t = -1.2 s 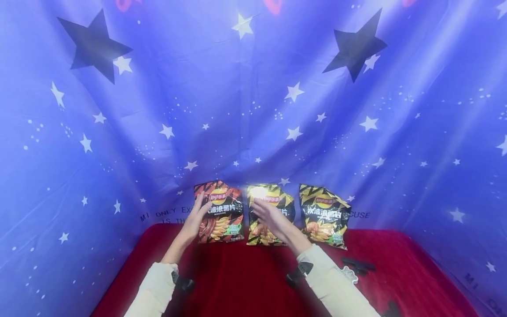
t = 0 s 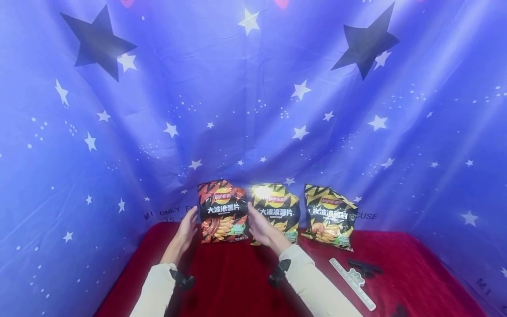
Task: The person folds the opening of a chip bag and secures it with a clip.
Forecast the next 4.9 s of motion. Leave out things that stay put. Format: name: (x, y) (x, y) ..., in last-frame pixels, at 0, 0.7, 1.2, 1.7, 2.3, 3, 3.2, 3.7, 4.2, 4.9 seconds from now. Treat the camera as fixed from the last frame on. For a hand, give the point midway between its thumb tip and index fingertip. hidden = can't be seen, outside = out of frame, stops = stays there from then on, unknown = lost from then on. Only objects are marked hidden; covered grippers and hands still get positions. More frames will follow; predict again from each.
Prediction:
red and black chip bag: (223, 211) (222, 212) (221, 213) (220, 215) (230, 209) (256, 222) (259, 232) (260, 242) stops
left hand: (201, 209) (204, 214) (204, 215) (203, 215) (211, 209) (237, 222) (241, 231) (243, 240) (244, 223) (275, 213)
right hand: (255, 206) (252, 213) (252, 217) (251, 217) (263, 211) (290, 227) (293, 237) (293, 249) (293, 237) (276, 218)

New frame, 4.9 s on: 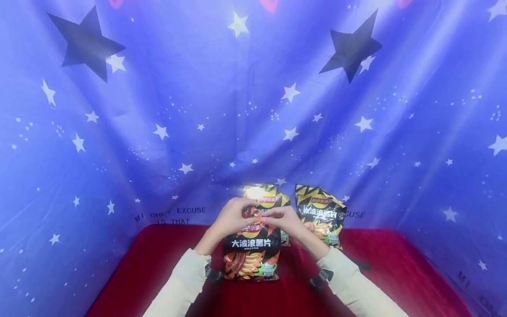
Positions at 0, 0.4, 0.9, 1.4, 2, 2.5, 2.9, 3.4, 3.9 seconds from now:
left hand: (266, 213) (266, 215) (264, 217) (263, 218) (261, 217) (258, 216) (257, 216) (256, 216) (253, 215)
right hand: (267, 218) (266, 219) (266, 220) (266, 222) (268, 224) (273, 227) (275, 229) (280, 231) (282, 232)

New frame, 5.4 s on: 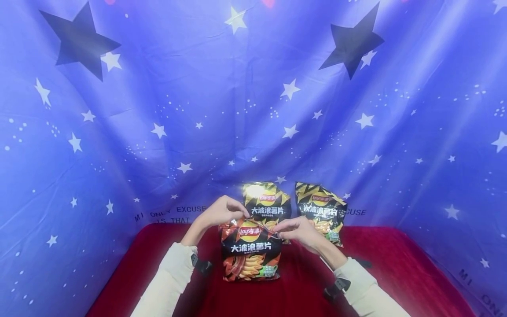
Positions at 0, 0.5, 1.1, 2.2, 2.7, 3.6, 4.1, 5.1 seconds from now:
right hand: (282, 233) (282, 236) (278, 232) (260, 226) (269, 233) (283, 237) stops

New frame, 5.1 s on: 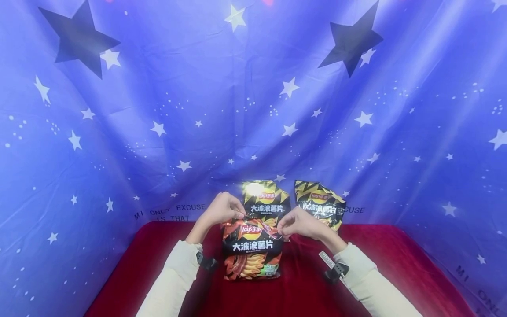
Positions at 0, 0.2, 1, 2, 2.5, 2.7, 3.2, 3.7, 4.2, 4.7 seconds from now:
right hand: (285, 234) (285, 233) (285, 233) (290, 232) (320, 235) (334, 240) (362, 255) (366, 265) stops

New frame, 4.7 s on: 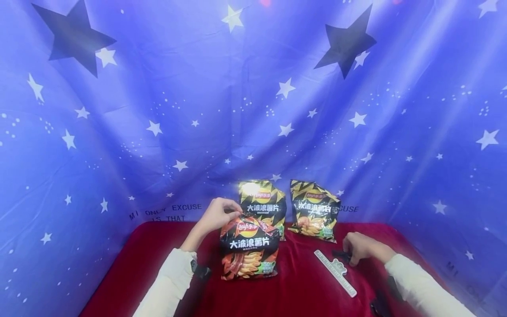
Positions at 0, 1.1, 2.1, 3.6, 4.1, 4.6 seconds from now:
black bag clip: (347, 256) (345, 246) (353, 245) (310, 213) (296, 211) (282, 213)
right hand: (357, 262) (354, 247) (357, 240) (313, 203) (301, 202) (289, 204)

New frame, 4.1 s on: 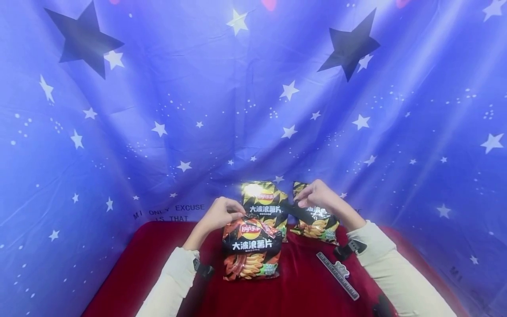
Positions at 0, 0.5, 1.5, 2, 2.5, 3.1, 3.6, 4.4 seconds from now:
black bag clip: (298, 212) (284, 215) (266, 218) (265, 219) (264, 220) (261, 223) stops
right hand: (304, 204) (291, 205) (275, 211) (273, 212) (272, 211) (269, 214) stops

